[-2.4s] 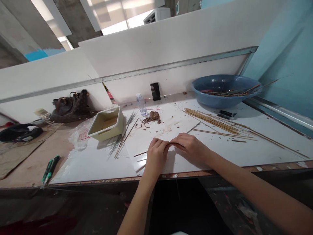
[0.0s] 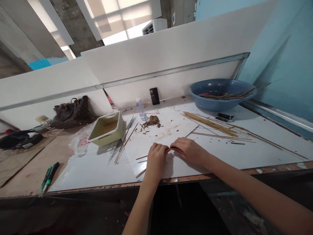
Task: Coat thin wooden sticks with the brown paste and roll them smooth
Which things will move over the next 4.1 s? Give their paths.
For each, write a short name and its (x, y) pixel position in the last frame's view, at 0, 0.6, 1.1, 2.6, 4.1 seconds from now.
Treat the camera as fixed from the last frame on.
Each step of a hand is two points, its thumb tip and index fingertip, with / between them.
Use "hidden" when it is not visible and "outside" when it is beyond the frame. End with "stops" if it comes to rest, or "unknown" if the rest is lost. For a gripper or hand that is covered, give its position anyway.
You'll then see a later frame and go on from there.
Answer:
thin wooden stick coated with brown paste: (169, 149) (169, 148) (169, 148) (162, 148) (163, 146)
left hand: (168, 149)/(170, 151) (166, 148)/(168, 150) (165, 148)/(168, 149) (156, 156)/(153, 147) (157, 155)/(151, 147)
right hand: (173, 149)/(170, 150) (172, 148)/(170, 150) (173, 147)/(171, 148) (159, 158)/(166, 142) (161, 155)/(164, 141)

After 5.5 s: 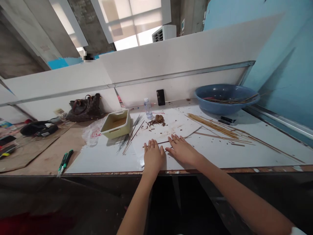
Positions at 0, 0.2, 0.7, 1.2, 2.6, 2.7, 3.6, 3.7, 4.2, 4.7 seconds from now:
right hand: (166, 150)/(169, 139) (167, 154)/(169, 141) (166, 156)/(170, 142) (165, 158)/(170, 142) (165, 151)/(168, 138) (166, 155)/(169, 141) (166, 153)/(167, 140) (166, 155)/(168, 141) stops

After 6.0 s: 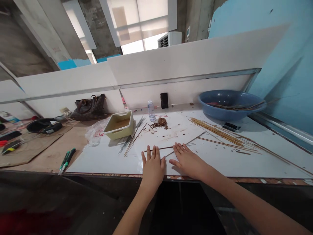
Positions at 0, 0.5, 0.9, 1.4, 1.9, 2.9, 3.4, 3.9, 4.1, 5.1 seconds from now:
left hand: (163, 155)/(158, 146) (162, 155)/(158, 146) (160, 156)/(157, 147) (160, 156)/(156, 147) (159, 157)/(156, 147) (158, 158)/(154, 148) (155, 153)/(152, 146) (155, 152)/(152, 144) (155, 155)/(151, 147) (154, 155)/(151, 147)
right hand: (168, 159)/(171, 145) (169, 159)/(172, 145) (169, 158)/(174, 144) (170, 157)/(174, 144) (171, 159)/(175, 145) (171, 158)/(174, 145) (171, 154)/(172, 142) (170, 153)/(172, 140) (171, 157)/(174, 143) (171, 156)/(175, 143)

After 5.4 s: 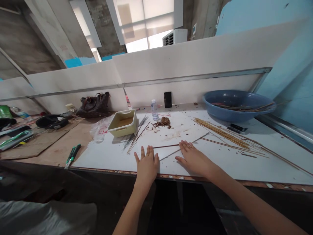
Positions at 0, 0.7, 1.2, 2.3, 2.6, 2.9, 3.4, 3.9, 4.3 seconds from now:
left hand: (155, 154)/(153, 146) (156, 150)/(152, 144) (156, 150)/(151, 143) (166, 154)/(164, 143) (166, 158)/(164, 147) (166, 155)/(164, 145) (166, 153)/(163, 144) stops
right hand: (174, 155)/(178, 143) (174, 152)/(177, 140) (174, 151)/(178, 140) (167, 153)/(171, 141) (168, 158)/(172, 145) (168, 156)/(172, 143) (167, 154)/(171, 142) (167, 153)/(170, 142) (167, 150)/(171, 140)

